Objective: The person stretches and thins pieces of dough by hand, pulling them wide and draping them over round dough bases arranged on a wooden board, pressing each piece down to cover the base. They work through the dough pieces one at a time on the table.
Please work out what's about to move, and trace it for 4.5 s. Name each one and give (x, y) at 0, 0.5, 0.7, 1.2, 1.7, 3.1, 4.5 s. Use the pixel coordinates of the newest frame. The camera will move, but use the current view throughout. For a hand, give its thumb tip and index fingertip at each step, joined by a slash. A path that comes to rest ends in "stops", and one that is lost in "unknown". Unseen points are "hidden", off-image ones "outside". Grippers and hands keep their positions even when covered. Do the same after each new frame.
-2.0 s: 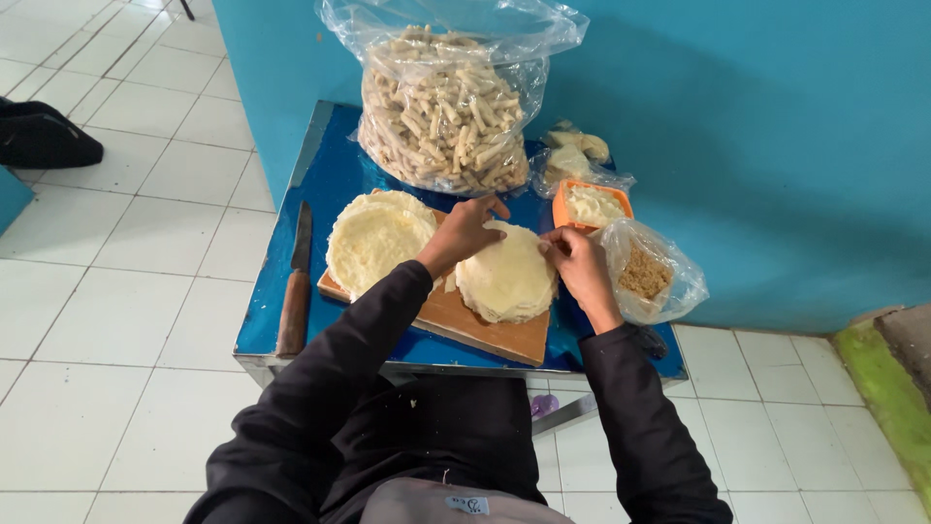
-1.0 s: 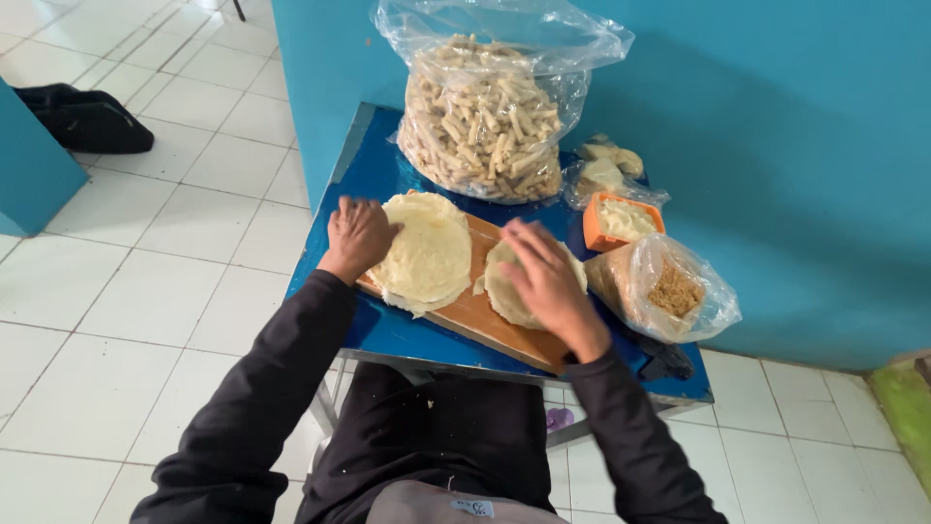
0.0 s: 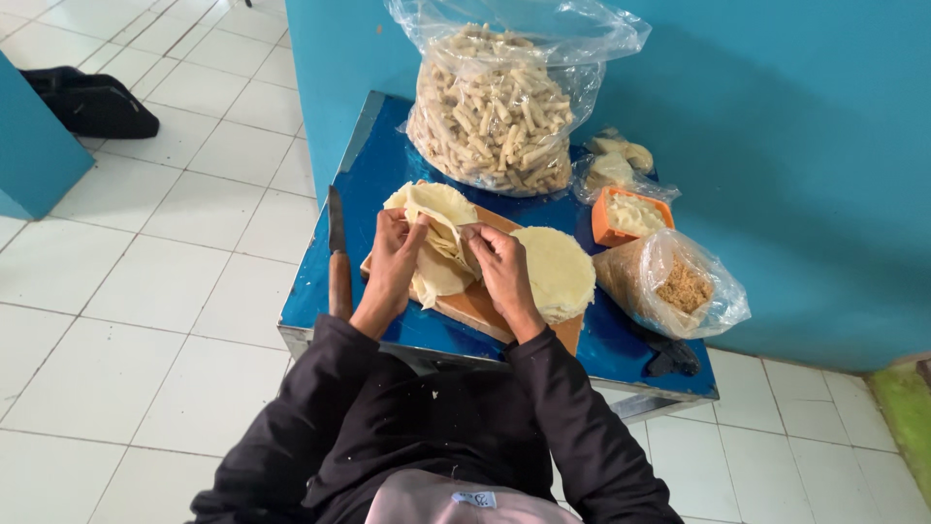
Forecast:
thin round dough sheet: (441, 226) (447, 225) (459, 218) (565, 177) (544, 220) (497, 312) (508, 352)
left hand: (424, 215)/(414, 211) (425, 219)/(412, 188) (419, 212)/(406, 179) (415, 232)/(401, 191) (542, 269)/(529, 243) (492, 290)/(493, 299) (503, 290)/(486, 305)
right hand: (466, 234)/(461, 233) (468, 199)/(459, 202) (489, 180)/(474, 178) (632, 133)/(614, 128) (585, 191)/(572, 190) (522, 319)/(512, 309) (527, 318)/(504, 308)

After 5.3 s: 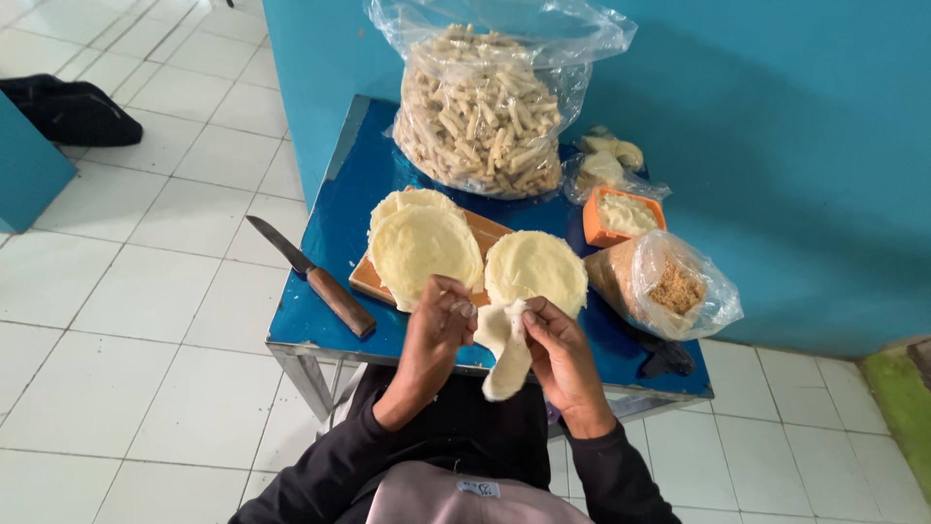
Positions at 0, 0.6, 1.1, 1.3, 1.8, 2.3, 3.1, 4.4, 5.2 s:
thin round dough sheet: (505, 344) (514, 303) (517, 319) (521, 325) (518, 333) (513, 330) (477, 354) (492, 273) (501, 271)
left hand: (465, 299)/(469, 303) (513, 273)/(501, 269) (496, 273)/(492, 262) (514, 302)/(511, 287) (506, 313)/(511, 307) (474, 283)/(480, 292) (484, 334)/(456, 319) (478, 248)/(463, 225) (503, 219)/(487, 202)
right hand: (531, 316)/(522, 314) (532, 266)/(523, 264) (533, 292)/(526, 290) (529, 305)/(521, 303) (524, 319)/(518, 318) (536, 308)/(530, 308) (500, 322)/(499, 328) (519, 248)/(512, 240) (501, 243)/(507, 224)

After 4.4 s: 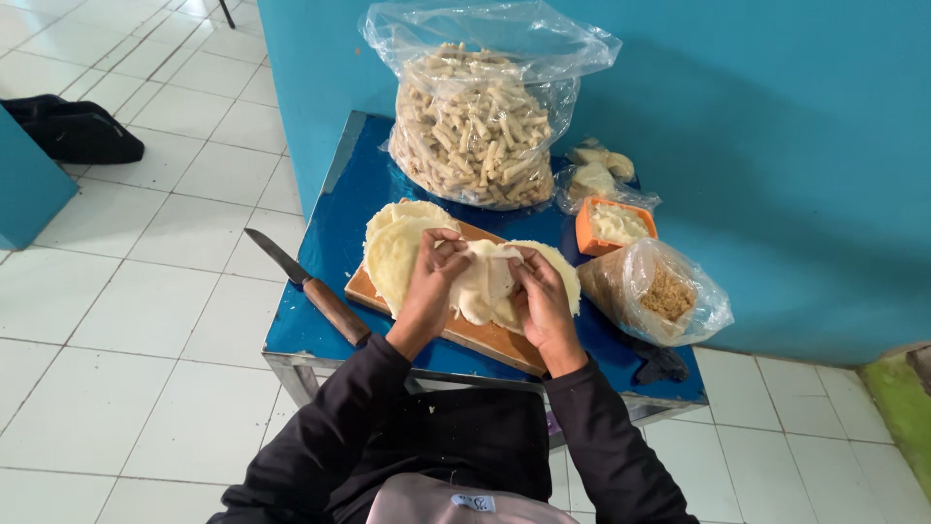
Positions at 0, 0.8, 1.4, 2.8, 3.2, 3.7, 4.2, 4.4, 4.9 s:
thin round dough sheet: (487, 282) (495, 280) (498, 273) (621, 226) (525, 282) (526, 287) stops
thin round dough sheet: hidden hidden hidden (437, 249) (430, 266) (426, 273) (426, 273) (423, 267) (500, 257)
left hand: (473, 259)/(458, 236) (498, 230)/(482, 213) (500, 244)/(493, 243) (430, 194)/(453, 203) (431, 228)/(417, 226) (487, 86)/(508, 31) (450, 143)/(457, 117) (411, 232)/(410, 209) (504, 198)/(498, 190)
right hand: (514, 258)/(507, 250) (496, 253)/(502, 234) (494, 268)/(494, 256) (639, 225)/(619, 216) (528, 303)/(519, 283) (511, 318)/(504, 287) (455, 255)/(447, 218) (412, 229)/(408, 208) (530, 244)/(526, 228)

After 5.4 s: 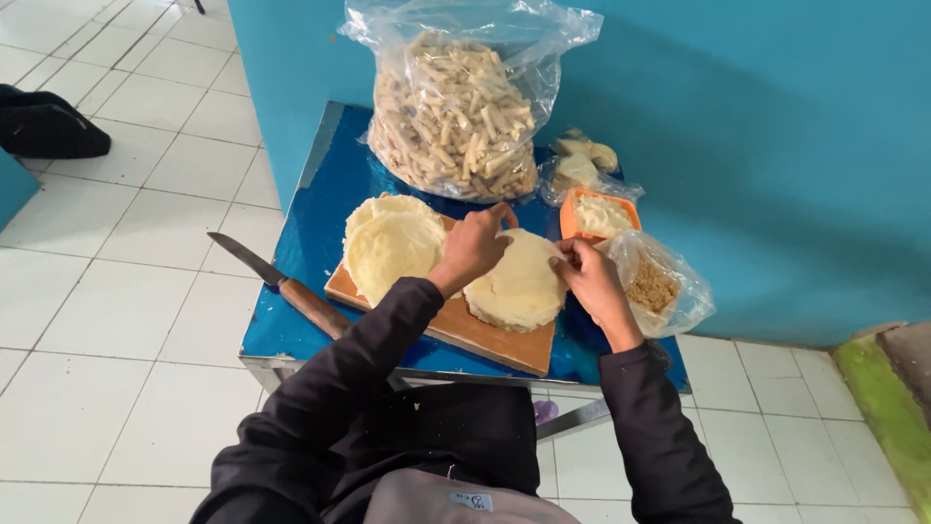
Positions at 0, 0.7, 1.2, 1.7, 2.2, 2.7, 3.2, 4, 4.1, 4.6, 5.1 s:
small bunch of dough sheets: hidden (397, 257) (405, 254) (403, 248) (416, 260) (421, 227) (416, 235) (402, 232) (393, 238) (410, 230) (401, 227)
left hand: (511, 241)/(510, 223) (522, 320)/(519, 280) (365, 246)/(358, 236) (415, 267)/(411, 256) (410, 231)/(404, 223) (392, 229)/(390, 232) (398, 254)/(400, 248) (378, 242)/(375, 230) (363, 232)/(362, 221) (382, 236)/(380, 231) (358, 212)/(353, 208)
right hand: (546, 255)/(551, 246) (520, 275)/(510, 237) (388, 286)/(389, 261) (416, 232)/(414, 233) (435, 237)/(429, 239) (451, 229)/(448, 232) (414, 238)/(427, 226) (403, 237)/(404, 236) (408, 247)/(407, 245) (407, 268)/(397, 255) (447, 249)/(434, 239)

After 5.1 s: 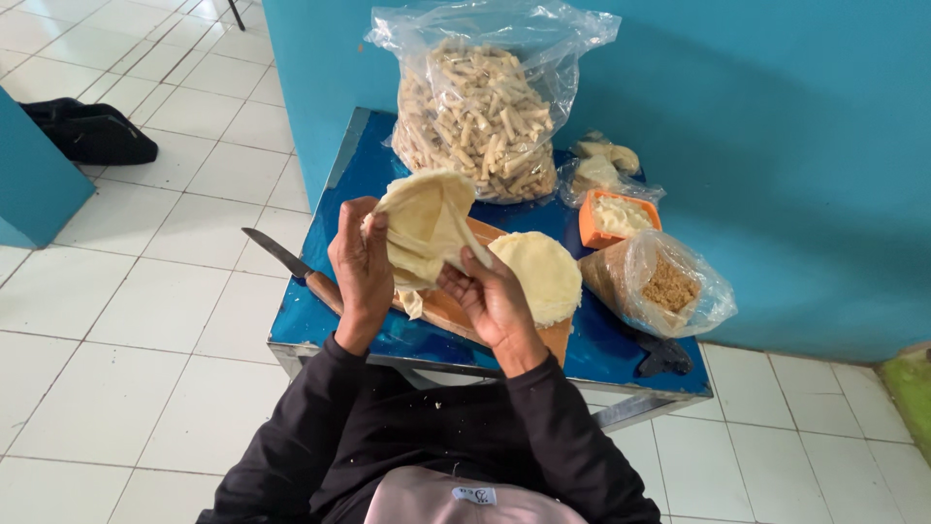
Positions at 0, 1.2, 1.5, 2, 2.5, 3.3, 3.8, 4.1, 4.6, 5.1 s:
thin round dough sheet: (444, 237) (448, 240) (455, 242) (494, 303) (614, 209) (531, 264) (603, 200) (531, 275) stops
small bunch of dough sheets: (422, 227) (418, 216) (417, 225) (380, 271) (400, 254) (407, 281) (406, 284) (409, 285) (411, 285) (432, 284)
left hand: (381, 212)/(377, 208) (368, 185)/(369, 180) (371, 191)/(375, 188) (390, 191)/(390, 209) (374, 191)/(385, 204) (365, 232)/(381, 240) (367, 235)/(382, 242) (368, 236)/(386, 243) (371, 235)/(390, 241) (407, 241)/(419, 247)
right hand: (467, 250)/(454, 240) (478, 259)/(464, 240) (497, 251)/(482, 235) (539, 291)/(521, 276) (620, 207)/(616, 201) (526, 296)/(515, 282) (604, 193)/(586, 177) (541, 308)/(517, 272) (515, 314)/(520, 278) (434, 310)/(444, 286)

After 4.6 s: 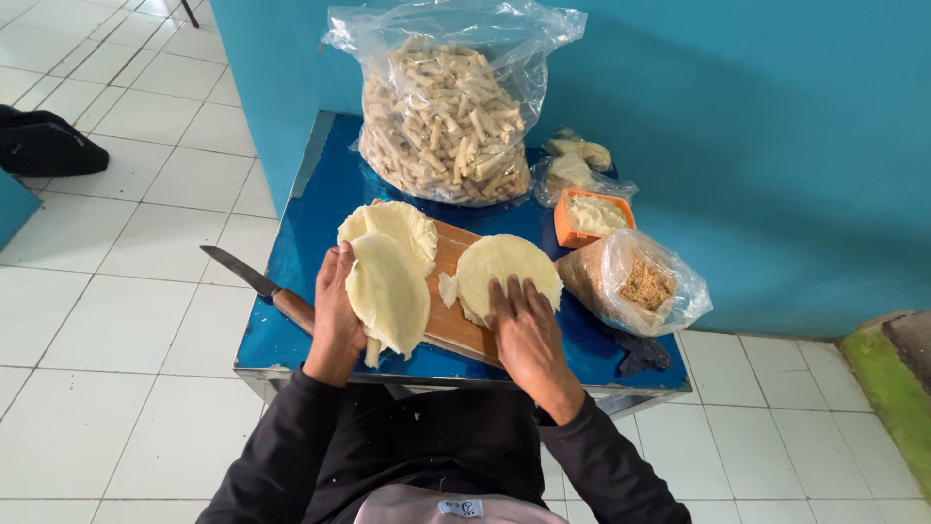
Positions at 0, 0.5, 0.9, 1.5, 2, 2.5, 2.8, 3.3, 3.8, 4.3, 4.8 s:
thin round dough sheet: hidden (414, 291) (431, 296) (435, 282) (445, 283) (520, 291) (597, 219) (510, 277) stops
small bunch of dough sheets: (387, 293) (409, 292) (419, 290) (411, 286) (400, 285) (406, 261) (395, 274) (400, 281) (416, 284) (430, 292) (430, 296)
left hand: (342, 243)/(363, 248) (380, 248)/(393, 253) (412, 256)/(397, 240) (409, 269)/(411, 240) (394, 245)/(414, 228) (365, 239)/(377, 214) (356, 248)/(371, 232) (365, 276)/(373, 247) (403, 285)/(398, 259) (433, 305)/(422, 281) (417, 291)/(421, 288)
right hand: (495, 316)/(498, 279) (411, 319)/(421, 295) (448, 283)/(450, 286) (472, 270)/(439, 266) (477, 275)/(454, 258) (572, 287)/(555, 269) (607, 227)/(591, 218) (521, 312)/(503, 281) (464, 317)/(467, 288) (434, 296)/(442, 289) (459, 289)/(453, 295)

